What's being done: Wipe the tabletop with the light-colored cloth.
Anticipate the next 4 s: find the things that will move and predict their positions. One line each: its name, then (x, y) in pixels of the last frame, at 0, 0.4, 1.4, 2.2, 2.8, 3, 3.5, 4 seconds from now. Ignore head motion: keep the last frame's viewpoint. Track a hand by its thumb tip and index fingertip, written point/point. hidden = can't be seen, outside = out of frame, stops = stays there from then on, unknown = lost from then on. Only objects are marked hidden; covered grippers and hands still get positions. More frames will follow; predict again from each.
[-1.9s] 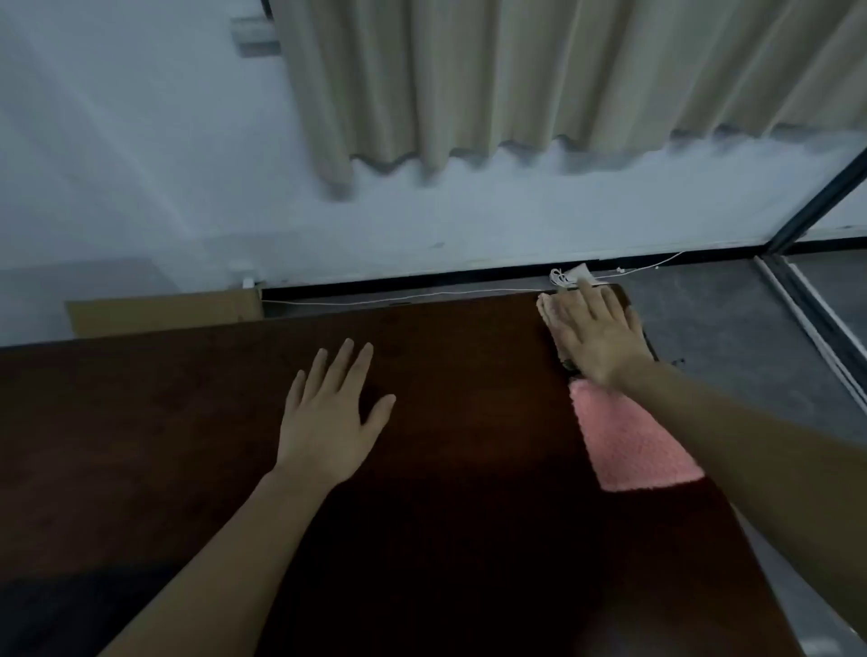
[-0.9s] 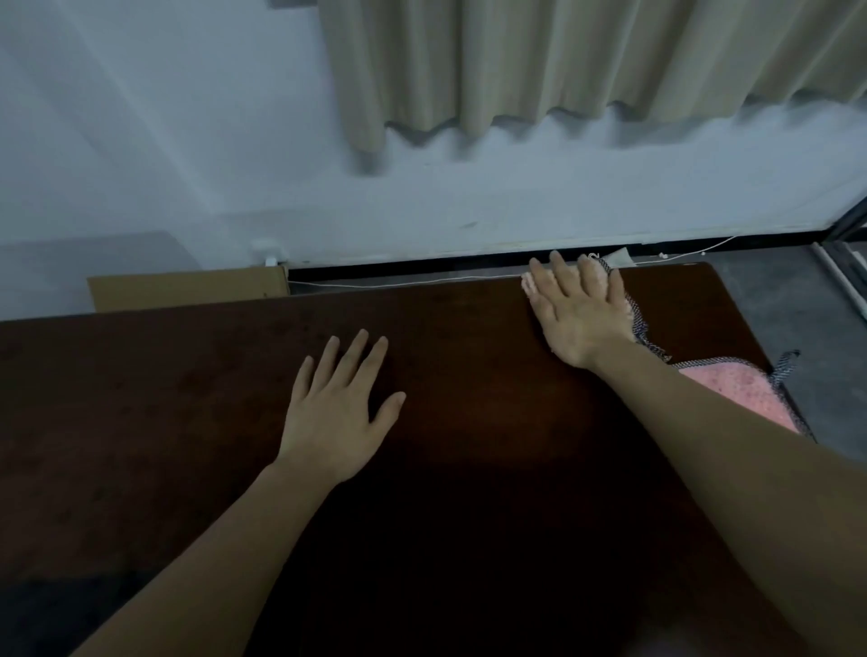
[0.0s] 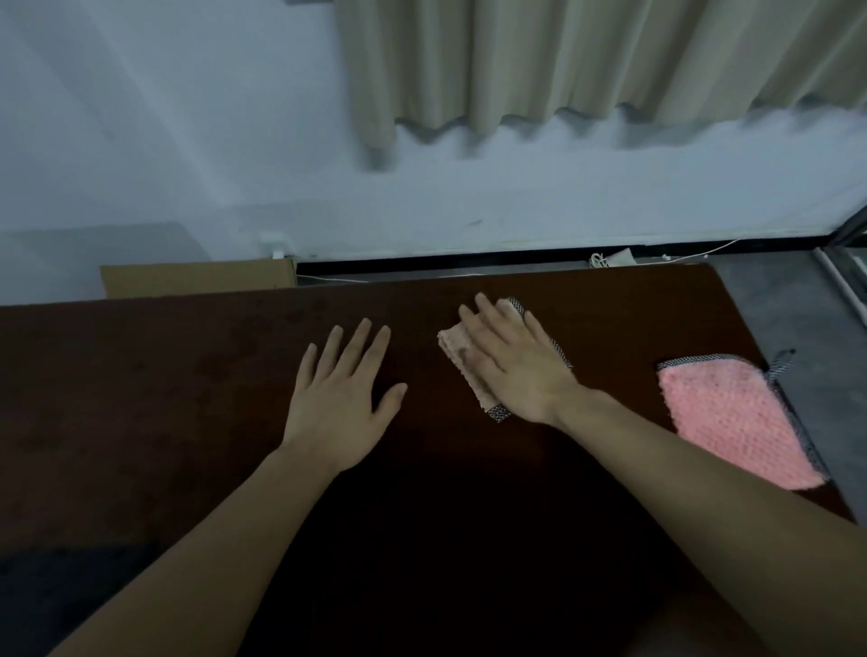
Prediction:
light-colored folded cloth with dark trim: (503, 358) (513, 358) (447, 325) (440, 341) (462, 318) (466, 370) (478, 361) (453, 337)
left hand: (402, 382)/(384, 322) (529, 338)/(508, 289) (493, 308)/(486, 270) (488, 339)/(459, 290) (511, 333)/(498, 276) (514, 392)/(509, 326) (529, 379)/(520, 316) (504, 350)/(487, 290)
right hand: (470, 348)/(464, 305) (578, 334)/(567, 301) stops

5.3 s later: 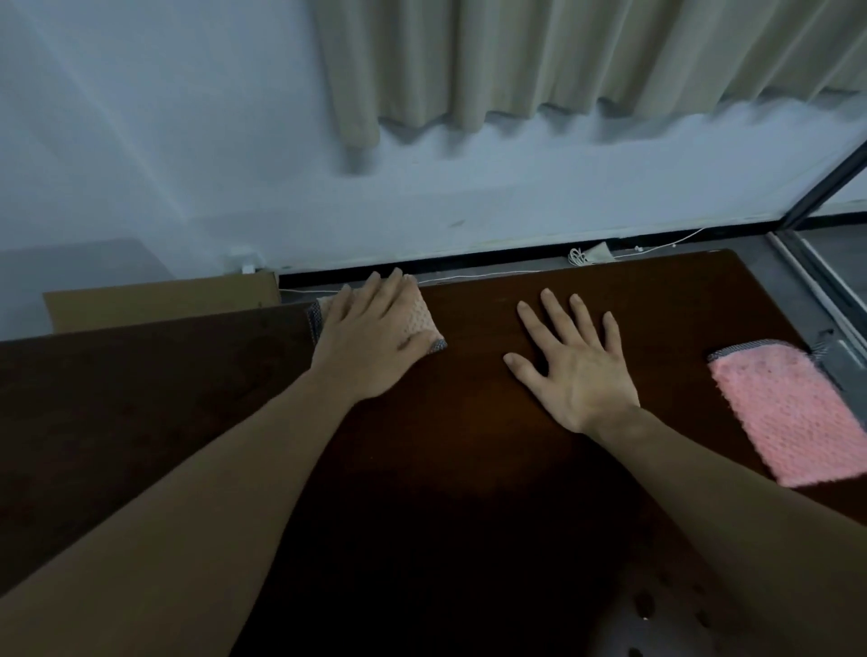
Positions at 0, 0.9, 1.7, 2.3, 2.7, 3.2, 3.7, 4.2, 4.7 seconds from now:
light-colored folded cloth with dark trim: (378, 322) (362, 359) (354, 394) (287, 338) (241, 438) (271, 374) (247, 365) (248, 513) (239, 367)
left hand: (428, 329)/(407, 274) (423, 361)/(389, 303) (411, 398)/(392, 330) (338, 348)/(323, 289) (297, 466)/(310, 379) (326, 381)/(310, 318) (303, 364)/(278, 307) (318, 527)/(304, 434) (298, 369)/(276, 310)
right hand: (511, 350)/(524, 299) (511, 353)/(522, 302) (506, 354)/(521, 304) (407, 393)/(416, 344) stops

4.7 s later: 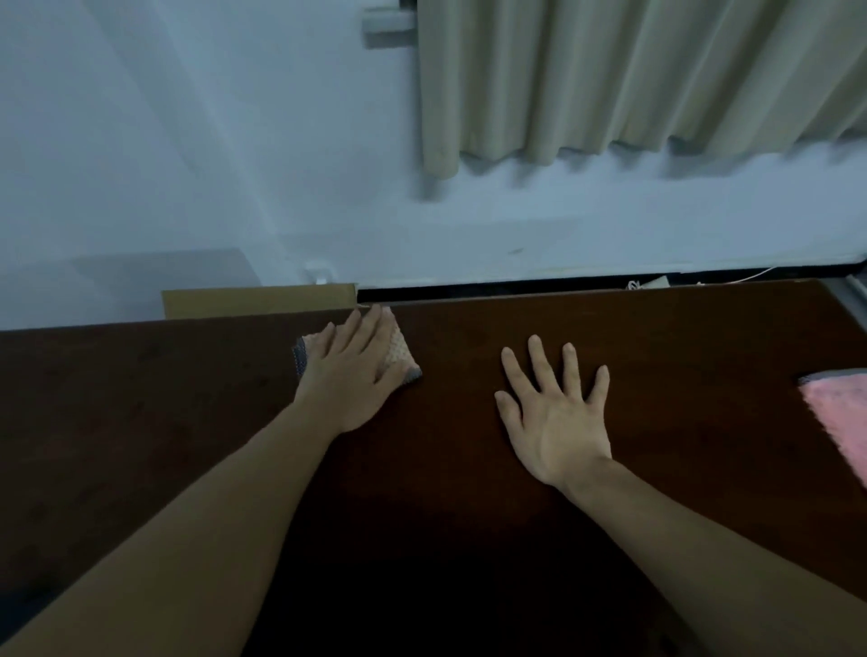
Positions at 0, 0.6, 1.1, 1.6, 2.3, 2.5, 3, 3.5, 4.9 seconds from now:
light-colored folded cloth with dark trim: (356, 355) (304, 343) (257, 409) (264, 432) (254, 487) (228, 456) (184, 510) (209, 348) (161, 378)
left hand: (408, 360)/(387, 309) (345, 353)/(340, 302) (301, 429)/(313, 362) (313, 445)/(315, 378) (315, 502)/(310, 425) (283, 469)/(281, 396) (244, 530)/(259, 448) (250, 357)/(250, 307) (206, 380)/(200, 330)
right hand: (500, 391)/(508, 346) (392, 388)/(408, 349) (387, 390)/(406, 349) (395, 390)/(408, 350) (392, 391)/(406, 349) (394, 390)/(408, 349) (385, 389)/(397, 343) (290, 400)/(312, 352) (292, 400)/(314, 354)

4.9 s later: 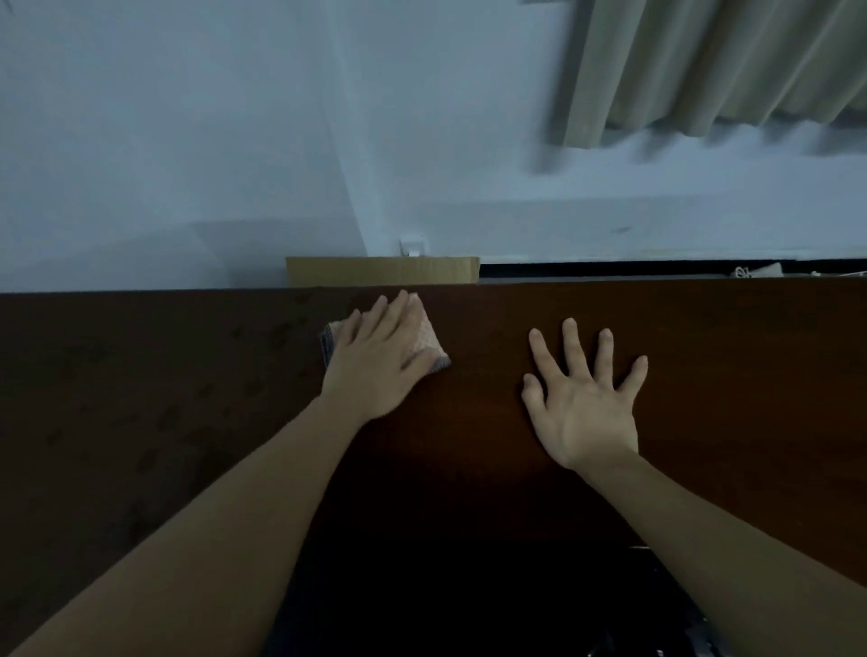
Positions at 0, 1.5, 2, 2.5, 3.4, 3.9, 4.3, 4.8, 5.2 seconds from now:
light-colored folded cloth with dark trim: (383, 343) (340, 374) (314, 405) (313, 302) (282, 379) (281, 386) (277, 409) (265, 357) (226, 432)
left hand: (432, 347)/(413, 296) (385, 386)/(382, 326) (357, 432)/(375, 368) (354, 308)/(347, 266) (331, 375)/(313, 324) (329, 390)/(323, 334) (325, 419)/(326, 356) (305, 362)/(305, 311) (271, 450)/(287, 384)
right hand: (529, 372)/(538, 327) (423, 371)/(442, 329) (418, 371)/(441, 328) (418, 372)/(441, 329) (419, 374)/(440, 330) (421, 373)/(444, 328) (417, 372)/(440, 328) (419, 372)/(442, 328) (330, 367)/(350, 319)

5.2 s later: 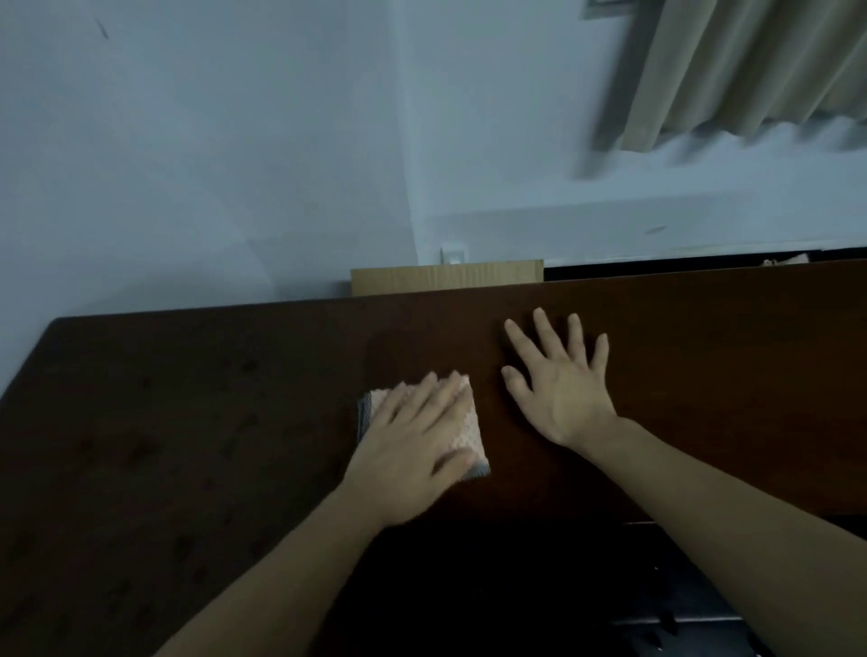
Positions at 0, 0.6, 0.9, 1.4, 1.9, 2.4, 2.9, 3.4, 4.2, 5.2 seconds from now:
light-colored folded cloth with dark trim: (421, 432) (392, 317) (379, 409) (366, 330) (372, 469) (383, 436) (356, 371) (304, 497) (259, 440) (246, 382)
left hand: (473, 445)/(470, 382) (433, 316)/(419, 277) (422, 431)/(428, 372) (408, 330)/(395, 289) (420, 473)/(414, 411) (432, 443)/(419, 384) (396, 374)/(387, 326) (348, 519)/(362, 448) (303, 460)/(316, 399) (286, 381)/(281, 334)
right hand: (503, 364)/(509, 317) (485, 377)/(493, 333) (482, 377)/(493, 332) (482, 377)/(493, 333) (483, 378)/(493, 333) (483, 377)/(494, 332) (482, 378)/(492, 333) (420, 381)/(426, 336) (379, 384)/(394, 346) (385, 388)/(395, 346)

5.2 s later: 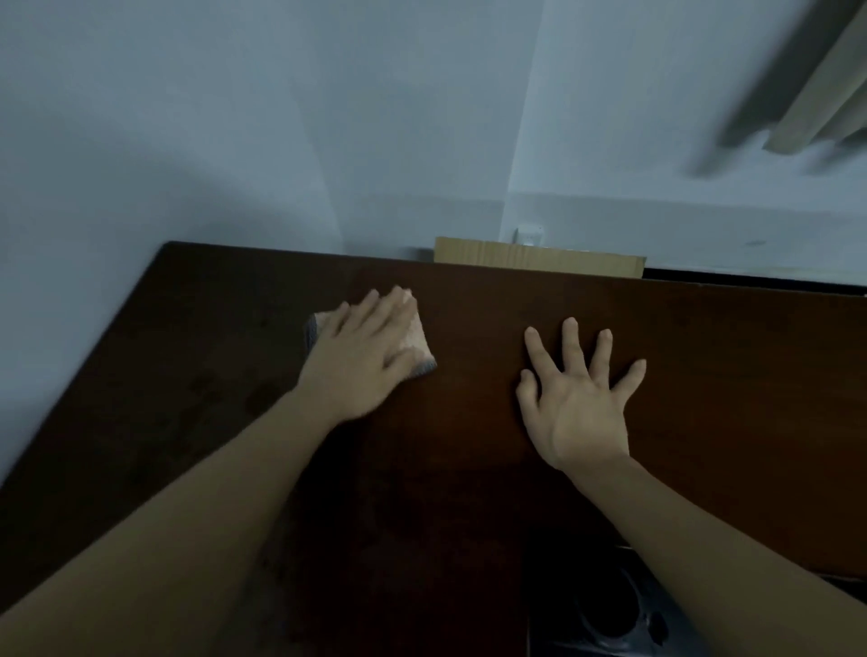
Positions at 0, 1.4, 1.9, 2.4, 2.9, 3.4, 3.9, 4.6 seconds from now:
light-colored folded cloth with dark trim: (370, 337) (373, 465) (384, 291) (344, 403) (375, 345) (352, 357) (342, 464) (337, 290)
left hand: (415, 343)/(410, 292) (430, 512)/(440, 423) (429, 304)/(423, 257) (391, 433)/(407, 363) (425, 351)/(412, 296) (397, 365)/(391, 308) (395, 492)/(406, 416) (379, 300)/(379, 254)
right hand: (525, 370)/(534, 326) (523, 370)/(532, 326) (526, 368)/(534, 325) (528, 368)/(536, 325) (525, 368)/(532, 324) (526, 369)/(537, 323) (501, 366)/(522, 312) (433, 368)/(456, 322)

